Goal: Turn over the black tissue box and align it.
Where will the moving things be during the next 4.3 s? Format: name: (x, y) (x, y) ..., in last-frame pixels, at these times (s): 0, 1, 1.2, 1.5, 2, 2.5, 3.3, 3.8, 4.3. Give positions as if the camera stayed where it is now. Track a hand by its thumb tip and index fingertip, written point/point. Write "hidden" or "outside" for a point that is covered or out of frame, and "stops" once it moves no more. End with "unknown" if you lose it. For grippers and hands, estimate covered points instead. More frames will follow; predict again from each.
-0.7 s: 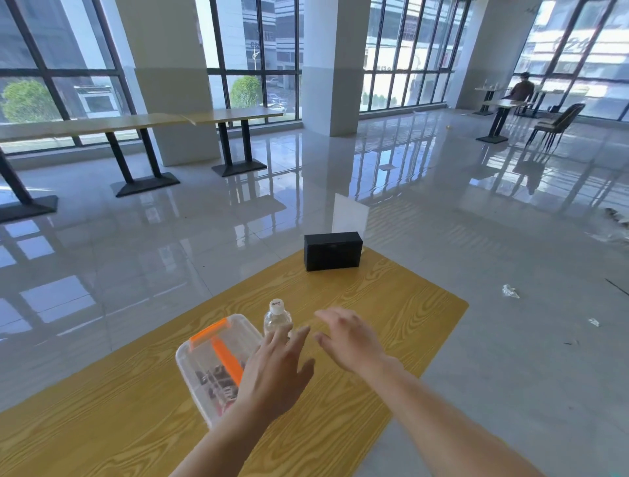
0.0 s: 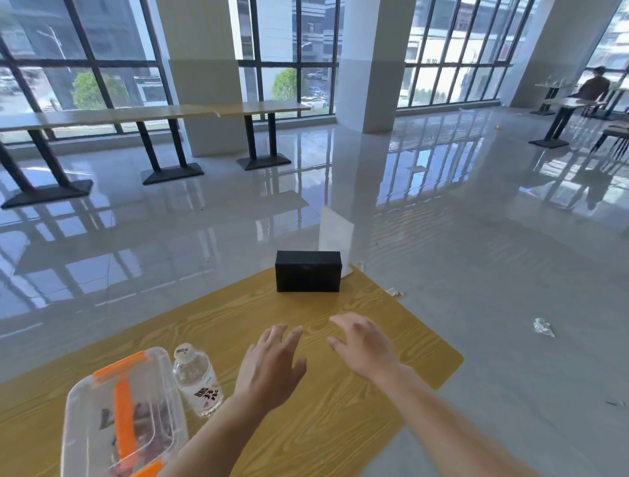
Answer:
black tissue box: (309, 271) (311, 266) (308, 269) (309, 272) (310, 294) (312, 305) (304, 302) (299, 294) (296, 288)
left hand: (306, 354)/(300, 321) (298, 260)/(282, 251) (295, 254)/(278, 249) (293, 260)/(285, 258) (294, 299)/(273, 280) (301, 309)/(282, 302) (310, 321)/(306, 301) (301, 307)/(299, 289) (299, 298)/(297, 282)
right hand: (328, 336)/(331, 312) (336, 261)/(340, 244) (333, 261)/(338, 243) (336, 262)/(340, 243) (337, 278)/(340, 265) (343, 292)/(344, 282) (336, 293)/(327, 278) (329, 286)/(321, 272) (325, 281)/(317, 268)

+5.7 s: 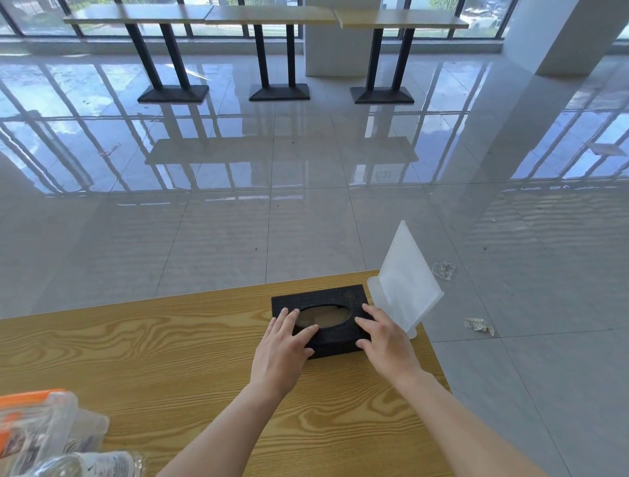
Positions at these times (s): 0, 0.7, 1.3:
left hand: (310, 347)/(315, 323) (306, 350)/(313, 325) (306, 340)/(306, 313)

